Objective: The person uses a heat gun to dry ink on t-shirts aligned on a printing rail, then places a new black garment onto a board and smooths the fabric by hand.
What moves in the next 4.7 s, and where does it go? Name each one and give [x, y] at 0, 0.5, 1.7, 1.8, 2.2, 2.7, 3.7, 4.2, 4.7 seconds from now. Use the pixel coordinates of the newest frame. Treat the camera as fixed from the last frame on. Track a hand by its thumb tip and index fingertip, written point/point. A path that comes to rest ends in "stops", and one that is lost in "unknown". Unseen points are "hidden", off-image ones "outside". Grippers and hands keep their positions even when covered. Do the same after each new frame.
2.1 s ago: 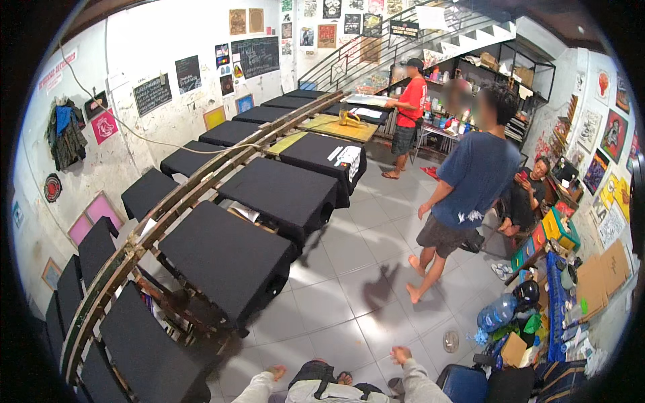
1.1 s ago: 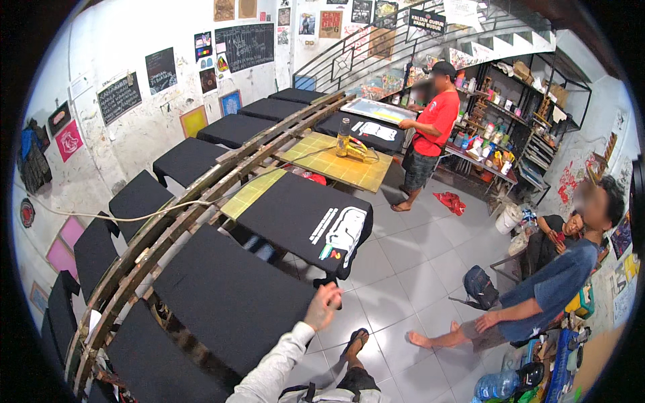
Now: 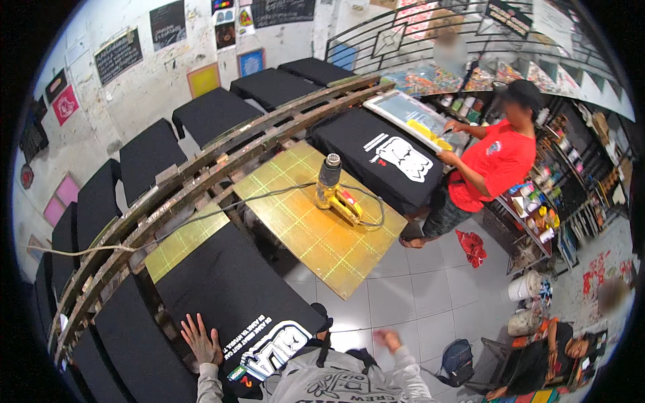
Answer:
yellow heat gun: [329, 190] [337, 188] [337, 214] [338, 217] [343, 218] [336, 222] [193, 274] [186, 299] [213, 296]
left hand: [213, 330]/[197, 316] [216, 321]/[199, 308] [240, 281]/[218, 277] [220, 283]/[198, 278] [198, 276]/[183, 271] [270, 217]/[262, 197] [195, 317]/[193, 290] [167, 326]/[167, 276] [207, 340]/[196, 254]
right hand: [380, 331]/[374, 331] [359, 189]/[352, 194] [358, 225]/[348, 225] [360, 226]/[349, 228] [360, 234]/[346, 243] [352, 238]/[344, 234] [232, 304]/[240, 263] [253, 306]/[240, 242] [301, 318]/[272, 251]

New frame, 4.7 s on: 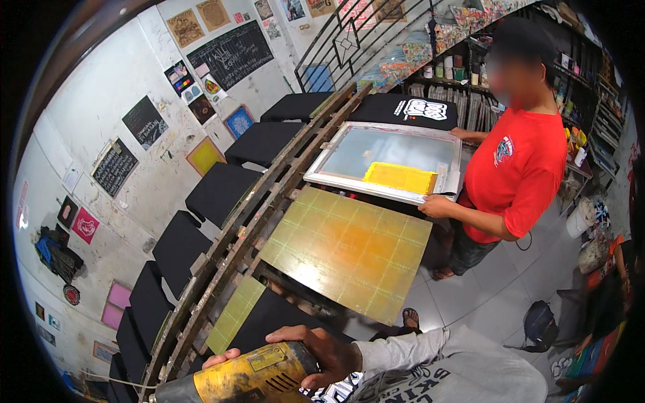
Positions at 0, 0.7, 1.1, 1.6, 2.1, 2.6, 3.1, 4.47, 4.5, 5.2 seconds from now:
yellow heat gun: [242, 377] [261, 365] [270, 361] [279, 355] [280, 336] [289, 337] [297, 331] [426, 264] [432, 257] [413, 140]
left hand: outside/[216, 351] [268, 390]/[243, 334] [270, 378]/[252, 332] [275, 373]/[259, 328] [279, 361]/[268, 347] [278, 361]/[272, 359] [246, 361]/[268, 354] [238, 354]/[251, 367] [232, 360]/[247, 373] [268, 337]/[267, 334]
right hand: [306, 386]/[274, 334] [300, 382]/[282, 349] [305, 384]/[288, 364] [312, 378]/[295, 359] [312, 369]/[297, 355] [318, 362]/[302, 351] [317, 358]/[299, 345] [449, 283]/[431, 265] [456, 278]/[437, 260] [416, 146]/[417, 147]

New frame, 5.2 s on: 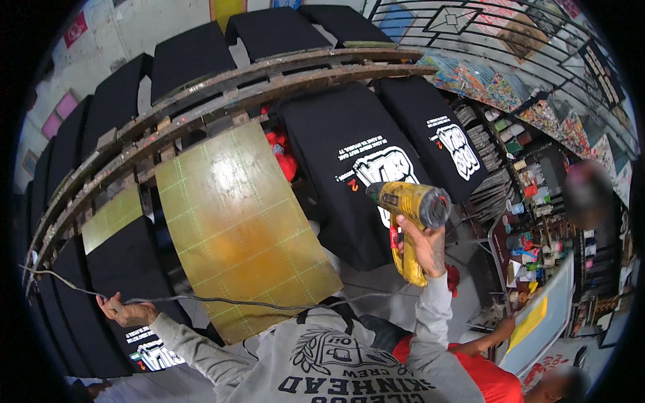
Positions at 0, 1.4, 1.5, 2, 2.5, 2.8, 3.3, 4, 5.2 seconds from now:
yellow heat gun: [407, 203] [385, 171] [384, 173] [385, 169] [380, 162] [378, 159] [379, 159] [386, 171] [470, 130]
left hand: [107, 296]/[108, 291] [192, 297]/[199, 300] [193, 297]/[200, 301] [192, 295]/[199, 301] [193, 298]/[196, 301] [188, 299]/[191, 297] [191, 297]/[195, 303] [192, 292]/[197, 301] [335, 262]/[320, 265]
right hand: [402, 217]/[404, 213] [389, 182]/[392, 179] [389, 183]/[391, 180] [388, 182]/[391, 177] [383, 172]/[386, 167] [381, 169]/[383, 166] [381, 170]/[385, 165] [391, 181]/[392, 178] [475, 136]/[472, 138]

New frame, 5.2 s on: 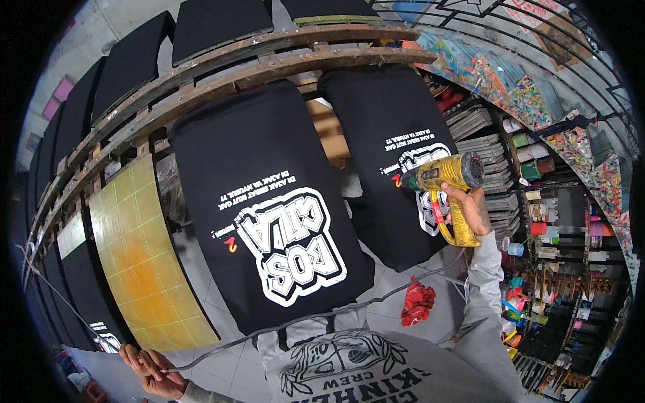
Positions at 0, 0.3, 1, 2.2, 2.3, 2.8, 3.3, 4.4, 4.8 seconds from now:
yellow heat gun: [443, 175] [442, 175] [438, 179] [436, 177] [437, 174] [432, 164] [434, 163] [437, 167] [337, 222]
left hand: [138, 360]/[130, 357] [141, 372]/[133, 362] [136, 376]/[134, 373] [135, 379]/[138, 382] [136, 380]/[136, 380] [136, 387]/[126, 371] [135, 382]/[128, 369] [140, 398]/[134, 389] outside
right hand: [447, 190]/[447, 187] [444, 190]/[445, 182] [439, 192]/[442, 184] [437, 192]/[438, 183] [436, 190]/[436, 181] [432, 179]/[432, 172] [434, 178]/[436, 170] [439, 181]/[440, 177] [380, 250]/[355, 273]

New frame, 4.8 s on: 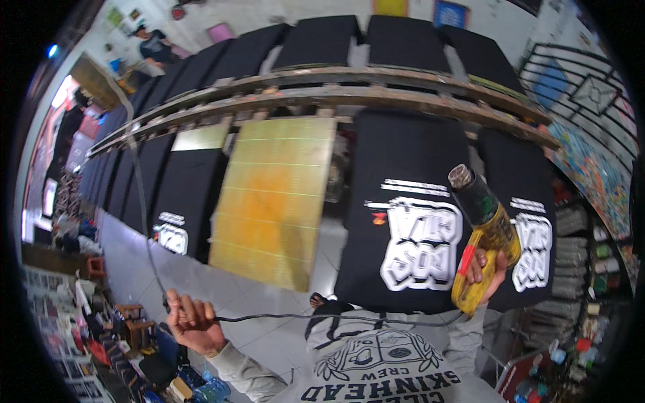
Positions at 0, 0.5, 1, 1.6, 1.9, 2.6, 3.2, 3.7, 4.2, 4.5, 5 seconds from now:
yellow heat gun: [488, 221] [270, 232] [257, 204] [253, 225] [239, 229] [214, 292] [192, 326] [200, 334] [206, 347] stops
left hand: [172, 307]/[176, 305] [123, 350]/[138, 356] [117, 292]/[130, 298] [157, 194]/[155, 172] [188, 176]/[193, 161] [219, 171]/[224, 161] [221, 169]/[224, 157] unknown
right hand: [505, 253]/[485, 262] [296, 249]/[277, 253] [269, 226]/[255, 217] [258, 228]/[247, 232] [244, 239]/[236, 231] [211, 311]/[202, 303] [182, 336]/[181, 328] [189, 344]/[186, 336] [193, 355]/[190, 346] stops

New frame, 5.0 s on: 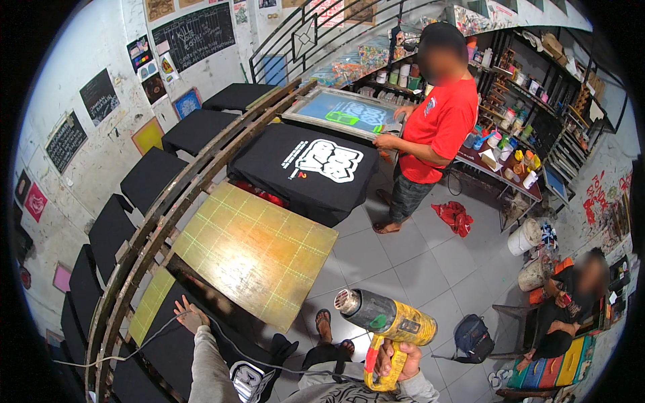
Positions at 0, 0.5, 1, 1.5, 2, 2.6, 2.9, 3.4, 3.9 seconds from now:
yellow heat gun: [390, 318] [387, 319] [387, 318] [386, 318] [390, 316] [390, 316] [389, 316] [387, 316] [377, 287]
right hand: [406, 345]/[393, 354] [402, 346]/[389, 354] [404, 344]/[390, 354] [403, 344]/[390, 354] [406, 343]/[392, 352] [405, 343]/[393, 353] [405, 343]/[392, 353] [402, 342]/[389, 352] [394, 312]/[382, 322]

